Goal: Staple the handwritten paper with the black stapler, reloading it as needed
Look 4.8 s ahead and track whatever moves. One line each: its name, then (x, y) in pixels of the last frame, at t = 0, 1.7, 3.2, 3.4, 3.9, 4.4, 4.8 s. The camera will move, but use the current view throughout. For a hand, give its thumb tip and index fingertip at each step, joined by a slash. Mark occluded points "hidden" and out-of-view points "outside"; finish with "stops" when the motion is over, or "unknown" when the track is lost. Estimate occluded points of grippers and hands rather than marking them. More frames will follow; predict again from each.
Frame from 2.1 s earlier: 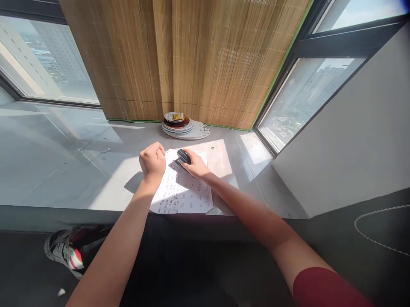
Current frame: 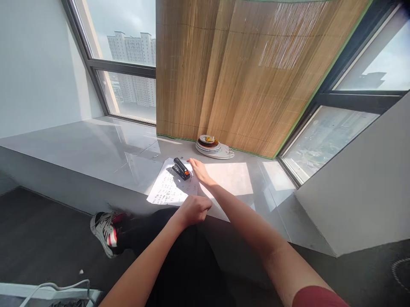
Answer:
black stapler with orange button: (182, 169) (182, 169) hidden (217, 182) (214, 177) (206, 181) (214, 181)
handwritten white paper: (173, 184) (214, 198) stops
right hand: (187, 165)/(184, 161) (237, 183)/(231, 184) unknown

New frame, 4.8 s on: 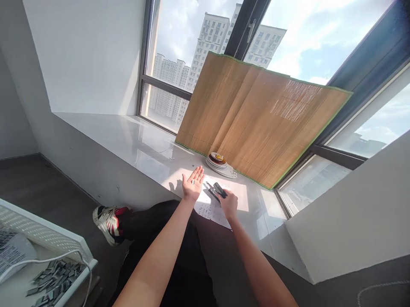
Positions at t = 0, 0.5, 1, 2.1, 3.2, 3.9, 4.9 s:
left hand: (183, 172)/(196, 165) (185, 172)/(200, 169) (186, 175)/(188, 175) (193, 169)/(196, 169) (210, 180)/(211, 180) (208, 183)/(211, 181) (208, 184)/(211, 182)
right hand: (217, 190)/(219, 190) (194, 182)/(191, 185) (238, 186)/(236, 188) (233, 179)/(233, 182) (216, 189)/(214, 185) stops

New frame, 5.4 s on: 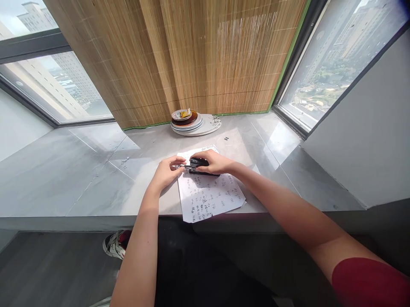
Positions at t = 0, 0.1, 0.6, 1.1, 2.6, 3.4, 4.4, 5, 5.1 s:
black stapler with orange button: (201, 165) (201, 165) (201, 165) (201, 166) (202, 166) (202, 165) (200, 165) (227, 143) (224, 142)
left hand: (184, 168)/(187, 162) (185, 169)/(187, 162) (186, 168)/(187, 163) (186, 168)/(186, 168) (183, 161)/(185, 160) (183, 168)/(187, 160) (190, 166)/(191, 156) (211, 155)/(215, 151) (212, 159)/(217, 152)
right hand: (198, 169)/(191, 166) (198, 169)/(192, 166) (197, 169)/(192, 166) (197, 169)/(191, 165) (198, 169)/(193, 165) (197, 169)/(194, 165) (196, 167)/(188, 161) (225, 141)/(217, 139) (223, 141)/(215, 139)

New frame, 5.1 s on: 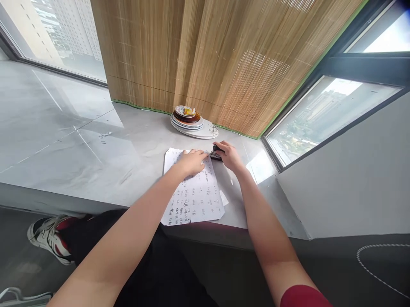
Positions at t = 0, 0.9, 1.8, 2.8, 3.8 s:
black stapler with orange button: (218, 153) (213, 153) (213, 154) (215, 155) (198, 170)
left hand: (203, 165)/(209, 160) (204, 169)/(211, 165) (204, 170)/(211, 165) (203, 169)/(209, 163) (158, 143)/(168, 143)
right hand: (217, 152)/(211, 147) (215, 153)/(206, 148) (214, 152)/(206, 150) (214, 155)/(206, 153) (197, 175)/(202, 172)

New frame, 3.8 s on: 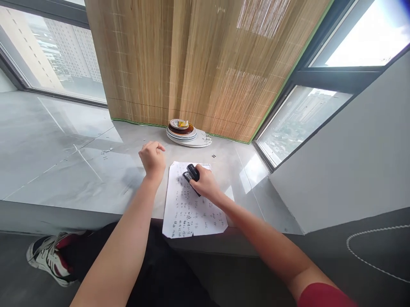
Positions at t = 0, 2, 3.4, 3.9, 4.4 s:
left hand: (155, 154)/(164, 153) (179, 164)/(187, 170) unknown
right hand: (193, 180)/(197, 177) (196, 163)/(193, 160) (214, 166)/(208, 174) (212, 165)/(208, 174) unknown

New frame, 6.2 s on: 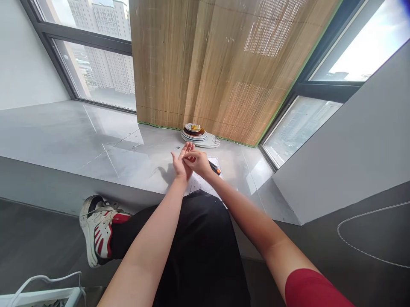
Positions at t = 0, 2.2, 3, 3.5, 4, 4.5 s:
black stapler with orange button: (215, 168) (215, 168) (212, 167) (212, 167) (214, 165) (219, 156)
left hand: (172, 149)/(186, 141) (195, 144)/(198, 149) (193, 163)/(194, 161) (196, 167)/(197, 165) (197, 166)/(195, 156) (196, 169)/(203, 163)
right hand: (185, 160)/(182, 161) (219, 157)/(216, 157) (205, 169)/(201, 162) (205, 168)/(200, 161) (206, 163)/(202, 156) (214, 155)/(212, 150)

